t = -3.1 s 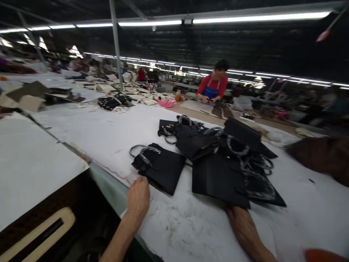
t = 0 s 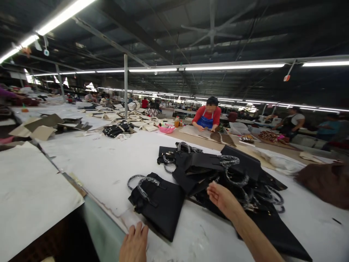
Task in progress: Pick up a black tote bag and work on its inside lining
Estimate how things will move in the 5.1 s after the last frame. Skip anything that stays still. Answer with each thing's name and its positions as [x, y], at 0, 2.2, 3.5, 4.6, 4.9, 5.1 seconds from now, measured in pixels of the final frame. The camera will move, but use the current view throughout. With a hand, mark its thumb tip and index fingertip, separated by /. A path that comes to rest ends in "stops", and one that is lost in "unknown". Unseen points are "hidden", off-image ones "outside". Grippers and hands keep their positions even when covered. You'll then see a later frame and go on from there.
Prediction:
black tote bag with tan interior: [158, 204] [184, 236] [173, 224] [169, 231] [167, 229] [165, 224]

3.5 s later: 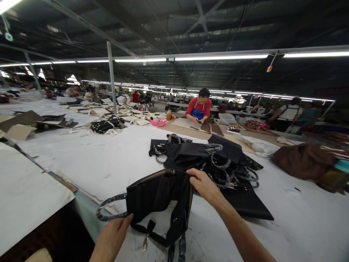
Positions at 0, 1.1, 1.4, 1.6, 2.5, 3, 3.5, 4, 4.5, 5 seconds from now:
black tote bag with tan interior: [161, 204] [158, 211] [155, 209] [154, 205] [163, 208] [170, 241] [169, 242] [173, 242] [175, 237] [179, 230]
right hand: [192, 181]/[183, 178] [181, 175]/[183, 176] [179, 175]/[183, 177] [180, 176]/[183, 177] [181, 177]/[184, 177] [200, 202]/[204, 211] [186, 201]/[190, 207] [186, 205]/[189, 213] [185, 206]/[191, 218] [186, 204]/[193, 218]

